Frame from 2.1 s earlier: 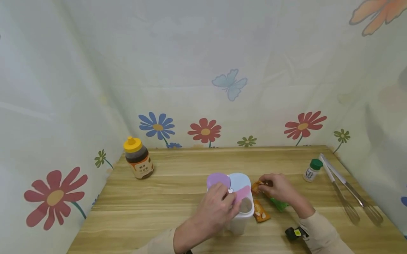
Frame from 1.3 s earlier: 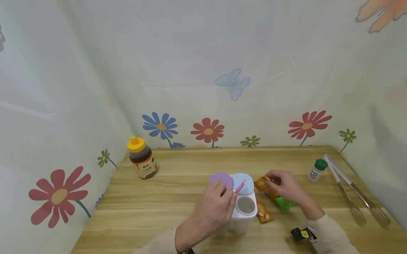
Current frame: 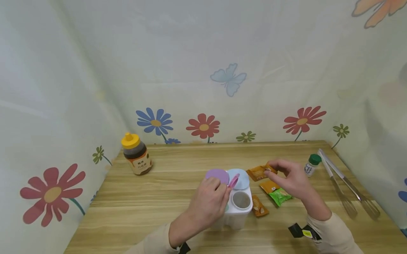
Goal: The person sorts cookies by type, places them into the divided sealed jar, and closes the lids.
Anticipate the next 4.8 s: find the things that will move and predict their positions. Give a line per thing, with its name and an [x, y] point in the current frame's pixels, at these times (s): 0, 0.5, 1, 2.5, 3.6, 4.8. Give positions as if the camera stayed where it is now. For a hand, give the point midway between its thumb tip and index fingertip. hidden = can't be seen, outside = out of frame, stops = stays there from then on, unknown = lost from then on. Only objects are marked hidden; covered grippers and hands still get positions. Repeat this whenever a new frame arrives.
orange cookie packet: [261, 172] [256, 180] [251, 185] [243, 199] hidden [242, 206]
right hand: [260, 171] [257, 177] [252, 181] [239, 194] [241, 203] [251, 191]

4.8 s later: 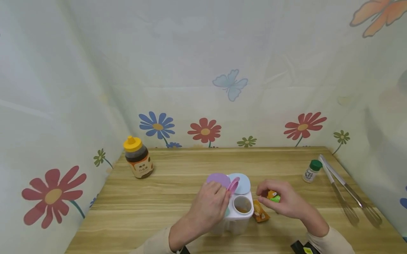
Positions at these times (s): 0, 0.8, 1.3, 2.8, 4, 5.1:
right hand: [253, 196] [251, 197] [251, 198] [249, 205] [246, 207] [254, 207]

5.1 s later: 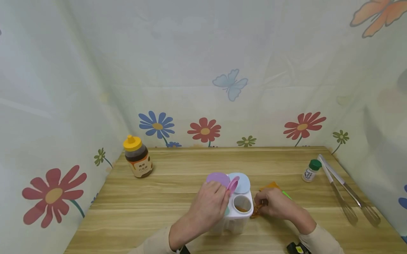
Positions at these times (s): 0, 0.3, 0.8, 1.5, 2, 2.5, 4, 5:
orange cookie packet: [258, 210] [258, 208] [259, 206] [259, 203] [262, 198] [264, 194] [265, 191] [250, 195]
right hand: [253, 206] [253, 204] [252, 203] [253, 200] [256, 194] [259, 192] [265, 187] [252, 190]

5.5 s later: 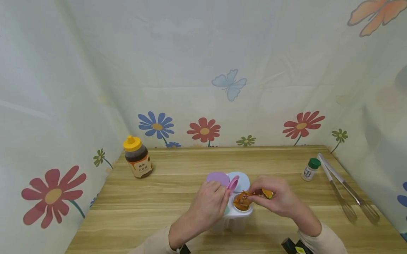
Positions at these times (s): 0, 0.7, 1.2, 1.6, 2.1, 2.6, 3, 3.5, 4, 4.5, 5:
right hand: [245, 195] [239, 202] [244, 201] [244, 198] [247, 191] [250, 186] [253, 181] [256, 178] [258, 177] [261, 176] [265, 177]

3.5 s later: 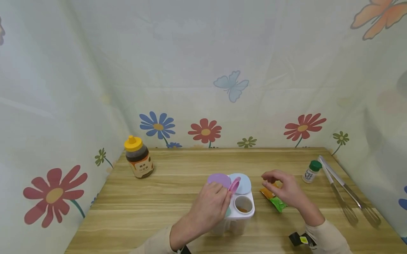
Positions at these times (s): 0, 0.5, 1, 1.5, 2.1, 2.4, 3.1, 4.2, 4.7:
right hand: [257, 180] [259, 179] [262, 178] [266, 179] [266, 184] [266, 185] [265, 187] stops

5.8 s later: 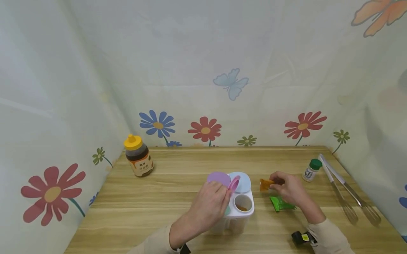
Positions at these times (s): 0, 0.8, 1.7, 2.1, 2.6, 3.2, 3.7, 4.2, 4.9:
orange cookie packet: [269, 185] [267, 180] [265, 182] [264, 183] [260, 187] [253, 193] [248, 197] [244, 202] [242, 205]
right hand: [264, 182] [263, 177] [262, 178] [263, 180] [260, 183] [254, 187] [250, 191] [244, 194] [239, 203]

